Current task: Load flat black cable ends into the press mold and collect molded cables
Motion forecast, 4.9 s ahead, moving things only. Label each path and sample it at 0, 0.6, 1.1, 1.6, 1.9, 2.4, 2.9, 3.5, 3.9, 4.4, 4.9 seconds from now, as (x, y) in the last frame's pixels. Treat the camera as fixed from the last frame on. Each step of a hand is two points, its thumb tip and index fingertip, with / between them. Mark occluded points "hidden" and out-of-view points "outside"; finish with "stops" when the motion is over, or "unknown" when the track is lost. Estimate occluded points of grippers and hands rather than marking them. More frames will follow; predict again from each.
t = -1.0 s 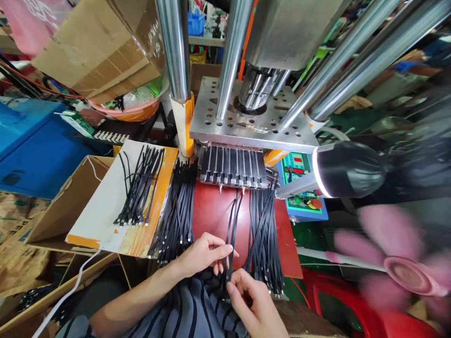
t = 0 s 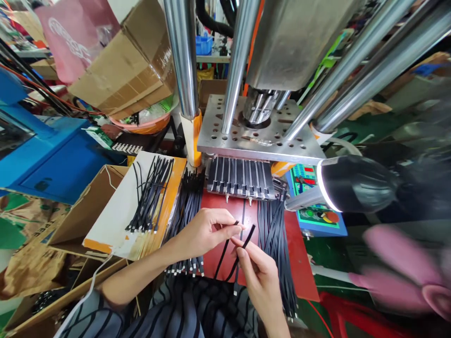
flat black cable: (223, 253) (216, 250) (223, 194) (212, 176) (213, 174) (218, 173) (216, 176) (212, 172) stops
flat black cable: (238, 257) (222, 252) (231, 199) (218, 175) (220, 173) (225, 173) (224, 175) (219, 172) stops
flat black cable: (242, 228) (242, 228) (242, 228) (242, 228) (242, 228) (242, 228) (242, 228) (242, 228) (229, 242) (235, 252) (238, 257)
flat black cable: hidden hidden hidden hidden hidden hidden hidden hidden (181, 219) (214, 243) (235, 262)
left hand: (246, 226)/(240, 240) (240, 227)/(234, 230) (222, 160)/(220, 164) (208, 193)/(217, 185) (212, 192)/(219, 186) (218, 208)/(223, 182) (220, 165)/(219, 160) (201, 184)/(198, 184) (181, 214)/(182, 220) (218, 249)/(219, 263) (236, 291)/(230, 303)
right hand: (238, 249)/(228, 243) (222, 234)/(228, 252) (223, 207)/(236, 219) (213, 163)/(225, 173) (216, 163)/(220, 169) (233, 180)/(222, 175) (229, 160)/(224, 157) (237, 197)/(237, 191) (235, 253)/(237, 262) (234, 267)/(236, 276) (234, 265)/(227, 264)

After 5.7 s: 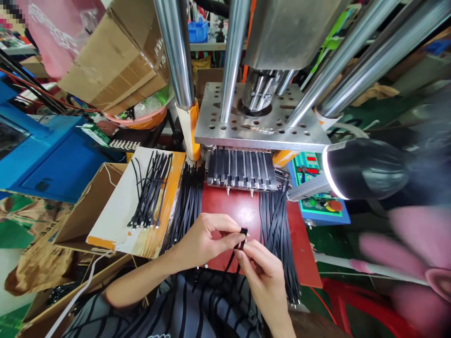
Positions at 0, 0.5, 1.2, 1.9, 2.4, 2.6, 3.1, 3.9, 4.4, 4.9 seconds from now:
flat black cable: (240, 260) (236, 217) (233, 169) (232, 169) (234, 168) (234, 166) (230, 173) (234, 165) stops
flat black cable: (232, 257) (230, 217) (226, 169) (225, 168) (226, 167) (227, 166) (223, 173) (227, 164) stops
flat black cable: hidden hidden hidden hidden hidden hidden hidden (193, 276) (241, 257) (243, 247)
flat black cable: hidden hidden hidden hidden hidden hidden hidden hidden (260, 259) (246, 245)
left hand: (248, 237)/(247, 247) (233, 170)/(233, 174) (226, 189)/(232, 179) (233, 192)/(237, 179) (235, 197)/(238, 179) (238, 193)/(237, 172) (234, 149)/(236, 151) (189, 251)/(199, 244) (244, 273)/(244, 286) (249, 251)/(256, 262)
right hand: (238, 251)/(231, 254) (230, 243)/(239, 255) (230, 156)/(235, 162) (233, 156)/(235, 159) (240, 159)/(236, 158) (247, 175)/(235, 167) (241, 139)/(237, 136) (203, 305)/(213, 321) (263, 287)/(249, 295) (237, 331)/outside

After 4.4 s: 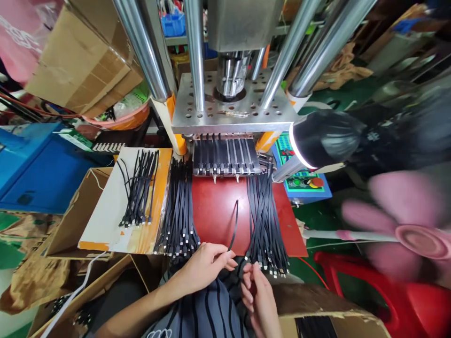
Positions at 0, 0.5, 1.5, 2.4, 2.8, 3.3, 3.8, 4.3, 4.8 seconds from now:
flat black cable: (233, 239) (231, 229) (227, 233) (244, 184) (233, 158) stops
flat black cable: (252, 239) (236, 228) (240, 235) (249, 187) (239, 158) stops
left hand: (235, 253)/(237, 266) (235, 230)/(244, 240) (243, 207)/(246, 211) (237, 152)/(231, 159) (229, 175)/(237, 161) (232, 170)/(235, 167) (235, 183)/(238, 167) stops
right hand: (254, 263)/(244, 273) (233, 305)/(228, 315) (241, 227)/(235, 218) (245, 202)/(257, 214) (227, 142)/(239, 152) (231, 141)/(238, 150) (231, 143)/(233, 147) (231, 141)/(235, 149) (241, 145)/(235, 148)

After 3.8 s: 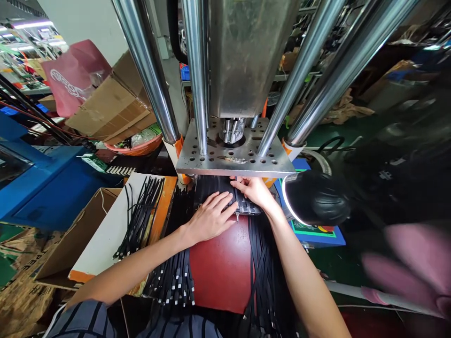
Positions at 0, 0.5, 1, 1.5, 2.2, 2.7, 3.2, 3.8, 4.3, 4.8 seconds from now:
flat black cable: hidden hidden hidden hidden hidden (191, 324) (229, 292) (235, 291) (223, 276) (222, 266)
flat black cable: hidden hidden hidden hidden hidden hidden (250, 285) (241, 293) (228, 277) (226, 268)
left hand: (234, 222)/(237, 205) (232, 217)/(237, 206) (235, 219)/(238, 204) (236, 195)/(235, 180) (190, 269)/(200, 253) (184, 317)/(199, 312) (233, 309)/(236, 322) outside (238, 253)/(233, 263) (241, 231)/(236, 241)
right hand: (231, 181)/(233, 183) (231, 179)/(235, 186) (241, 184)/(235, 185) (240, 180)/(234, 172) (205, 322)/(207, 333) outside (249, 331)/outside (236, 317)/(224, 295) (225, 276)/(217, 282) (218, 274)/(219, 289)

